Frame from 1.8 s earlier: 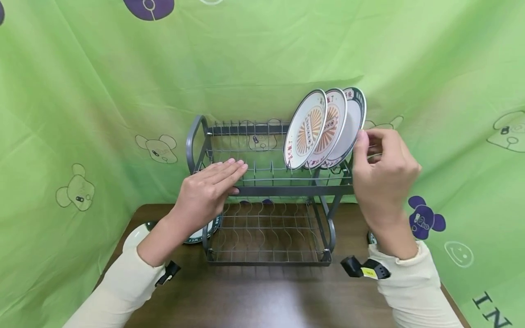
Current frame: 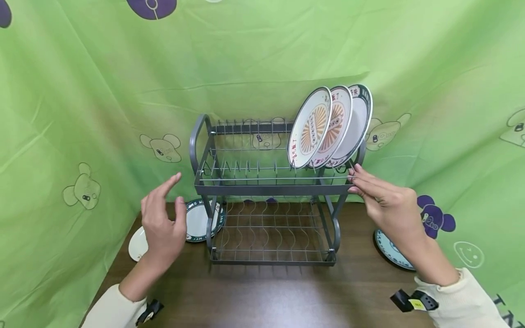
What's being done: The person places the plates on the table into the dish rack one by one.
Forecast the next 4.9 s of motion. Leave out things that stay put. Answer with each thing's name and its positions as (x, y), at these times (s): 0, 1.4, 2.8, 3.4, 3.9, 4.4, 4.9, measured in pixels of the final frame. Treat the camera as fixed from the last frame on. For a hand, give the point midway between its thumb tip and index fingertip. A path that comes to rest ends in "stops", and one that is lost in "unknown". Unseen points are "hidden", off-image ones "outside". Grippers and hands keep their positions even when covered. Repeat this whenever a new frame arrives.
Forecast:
green-rimmed plate with lettering: (199, 220) (199, 220) (177, 212) (148, 208) (144, 207) (156, 202) (174, 200)
left hand: (193, 185) (200, 236) (176, 231) (142, 227) (136, 219) (145, 204) (161, 202)

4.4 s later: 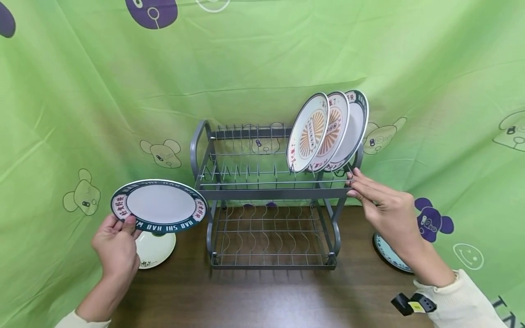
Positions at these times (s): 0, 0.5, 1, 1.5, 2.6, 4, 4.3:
green-rimmed plate with lettering: (159, 206) (176, 203) (199, 201) (232, 203) (276, 207) (306, 118) (306, 107)
left hand: (147, 209) (162, 206) (182, 204) (212, 204) (253, 209) (247, 178) (250, 178)
right hand: (362, 187) (362, 188) (363, 187) (363, 188) (339, 197) (353, 147) (346, 122)

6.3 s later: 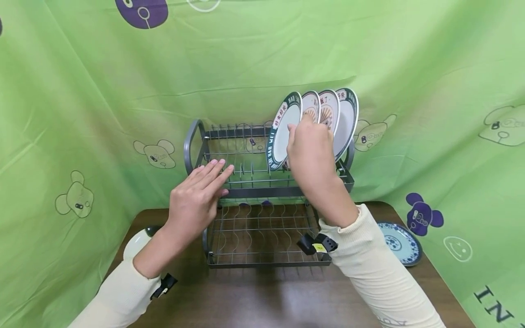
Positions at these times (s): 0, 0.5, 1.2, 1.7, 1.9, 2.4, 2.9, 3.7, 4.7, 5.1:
blue floral plate: (395, 244) (395, 244) (395, 244) (395, 244) (391, 242) (392, 242) (394, 233) (401, 202) (398, 188) (395, 184)

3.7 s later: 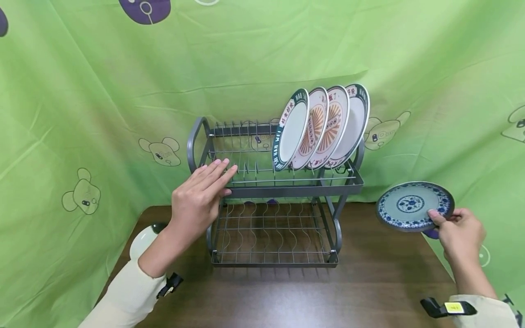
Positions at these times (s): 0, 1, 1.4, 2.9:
blue floral plate: (414, 205) (412, 192) (409, 188) (340, 179)
right hand: (447, 213) (447, 198) (445, 194) (391, 184)

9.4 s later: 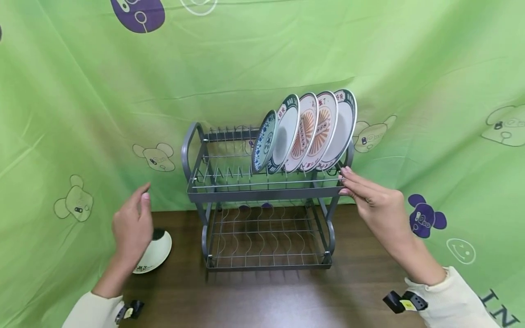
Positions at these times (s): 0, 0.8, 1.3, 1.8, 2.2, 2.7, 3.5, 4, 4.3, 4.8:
cream plate with black flowers: (153, 251) (149, 251) (150, 250) (153, 251) (144, 245) (137, 224) (133, 195) (139, 181) (149, 177) (174, 166)
left hand: (161, 186) (145, 259) (144, 264) (145, 264) (135, 252) (128, 235) (123, 206) (128, 192) (137, 187) (160, 179)

